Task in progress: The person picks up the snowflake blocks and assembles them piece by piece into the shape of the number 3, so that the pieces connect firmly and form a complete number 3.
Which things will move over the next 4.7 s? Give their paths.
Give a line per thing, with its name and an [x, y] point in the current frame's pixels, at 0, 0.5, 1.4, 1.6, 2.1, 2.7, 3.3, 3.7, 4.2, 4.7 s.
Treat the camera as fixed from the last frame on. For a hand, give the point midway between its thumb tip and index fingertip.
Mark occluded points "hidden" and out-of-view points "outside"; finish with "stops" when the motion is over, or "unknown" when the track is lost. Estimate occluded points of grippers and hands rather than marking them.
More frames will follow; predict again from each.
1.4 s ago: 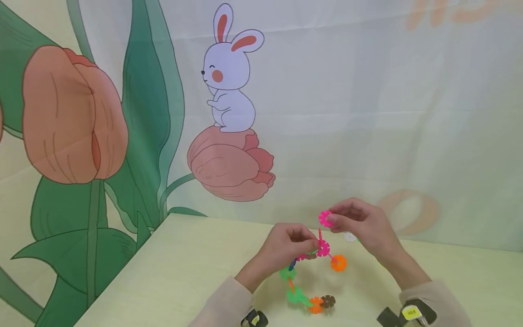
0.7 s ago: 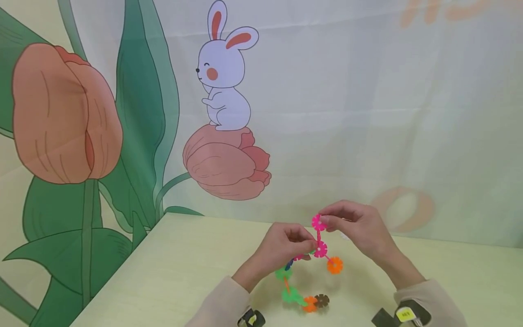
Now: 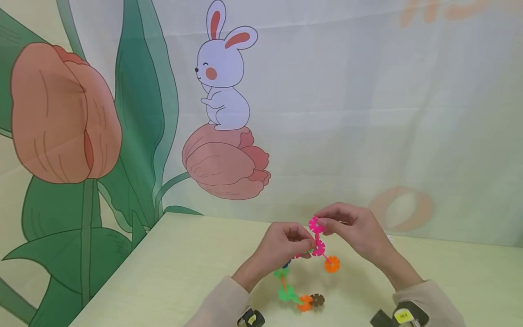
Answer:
green snowflake block: hidden hidden hidden hidden hidden hidden [371, 247] [371, 247] [369, 245] [352, 223]
left hand: [311, 238] [312, 238] [312, 234] [309, 227] stops
right hand: [313, 217] [315, 216] [314, 218] [314, 218] [312, 219] [312, 219] [345, 213] [362, 232] [362, 238] [348, 219]

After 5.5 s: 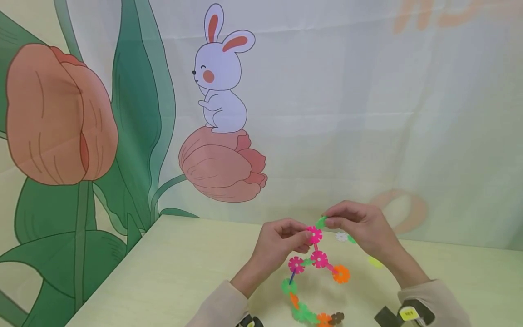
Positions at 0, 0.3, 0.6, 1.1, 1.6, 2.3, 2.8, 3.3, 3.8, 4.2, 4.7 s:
multicolored snowflake block assembly: [319, 259] [319, 259] [320, 262] [319, 260] [319, 258] [323, 248] [328, 257] [328, 261] [331, 265] stops
pink snowflake block: [314, 235] [312, 235] [314, 237] [312, 235] [309, 235] [307, 231] [312, 238] [314, 242] [316, 245] stops
green snowflake block: [321, 223] [319, 223] [320, 226] [318, 224] [314, 223] [309, 219] [312, 226] [315, 229] [317, 233] stops
green snowflake block: [352, 240] [352, 240] [352, 240] [352, 240] [352, 240] [352, 240] [352, 240] [354, 241] [354, 236] [330, 215] [322, 221]
right hand: [320, 216] [319, 217] [318, 217] [316, 219] [313, 216] [351, 215] [346, 233] [345, 238] [346, 225] [328, 208] [320, 213]

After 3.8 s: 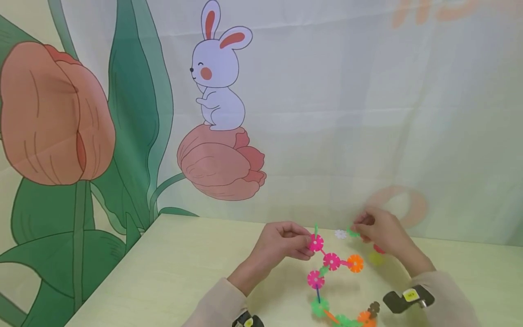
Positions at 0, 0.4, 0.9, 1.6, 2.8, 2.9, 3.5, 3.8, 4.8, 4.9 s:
multicolored snowflake block assembly: [331, 262] [331, 263] [331, 264] [329, 265] [325, 274] stops
pink snowflake block: [315, 243] [316, 243] [316, 245] [315, 245] [309, 254] stops
green snowflake block: [316, 230] [317, 231] [317, 232] [316, 234] [310, 243] stops
green snowflake block: [353, 233] [330, 212] [321, 218] [320, 221] [311, 229] stops
white snowflake block: [341, 234] [341, 234] [341, 234] [341, 234] [341, 234] [341, 234] [341, 234] [340, 234] [336, 222] [332, 216]
left hand: [308, 234] [309, 234] [309, 234] [309, 234] [303, 224] stops
right hand: [346, 222] [328, 205] [319, 210] [317, 213] [310, 218] [315, 216] [339, 221] [336, 227] [329, 219] [326, 213]

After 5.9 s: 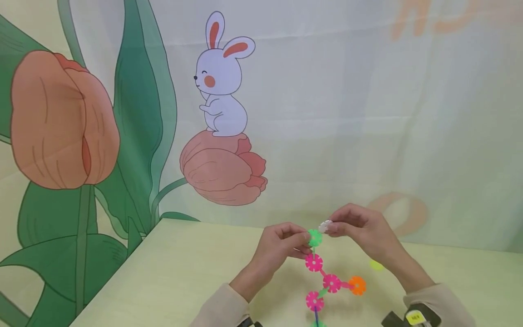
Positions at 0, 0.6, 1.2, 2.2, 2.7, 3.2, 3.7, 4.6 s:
white snowflake block: [325, 226] [323, 229] [321, 229] [316, 230] stops
pink snowflake block: [381, 254] [381, 254] [381, 254] [381, 254] [381, 254] [380, 251] [379, 250] [348, 220]
right hand: [324, 221] [322, 226] [321, 227] [319, 219] [359, 225] [370, 246] [369, 247] [344, 214]

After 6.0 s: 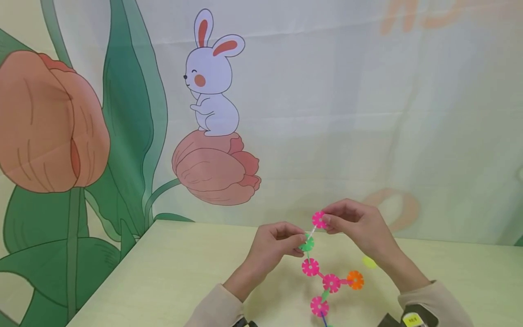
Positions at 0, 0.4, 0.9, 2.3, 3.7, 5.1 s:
multicolored snowflake block assembly: [331, 283] [330, 282] [327, 284] [329, 292] [330, 293] [335, 294]
pink snowflake block: [311, 267] [309, 267] [307, 267] [306, 279] [308, 281] [310, 281]
green snowflake block: [309, 256] [308, 255] [306, 256] [301, 268] [302, 270] [305, 269]
green snowflake block: [307, 243] [306, 242] [305, 244] [296, 255] stops
white snowflake block: [311, 233] [310, 232] [310, 233] [301, 243] stops
pink snowflake block: [320, 220] [317, 221] [316, 223] [304, 232] stops
orange snowflake block: [361, 239] [361, 239] [361, 239] [361, 239] [351, 232] [320, 225]
right hand: [318, 213] [316, 215] [314, 216] [336, 208] [345, 227] [319, 222]

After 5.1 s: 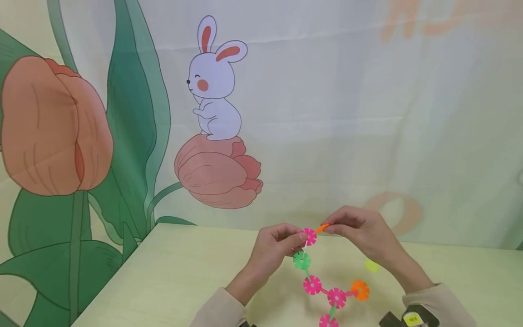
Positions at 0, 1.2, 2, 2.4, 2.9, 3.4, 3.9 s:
yellow snowflake block: [372, 266] [372, 266] [372, 266] [370, 265] [370, 265] [355, 242] [329, 219]
right hand: [321, 225] [314, 227] [356, 232] [361, 253] [362, 256] [349, 234] [328, 213]

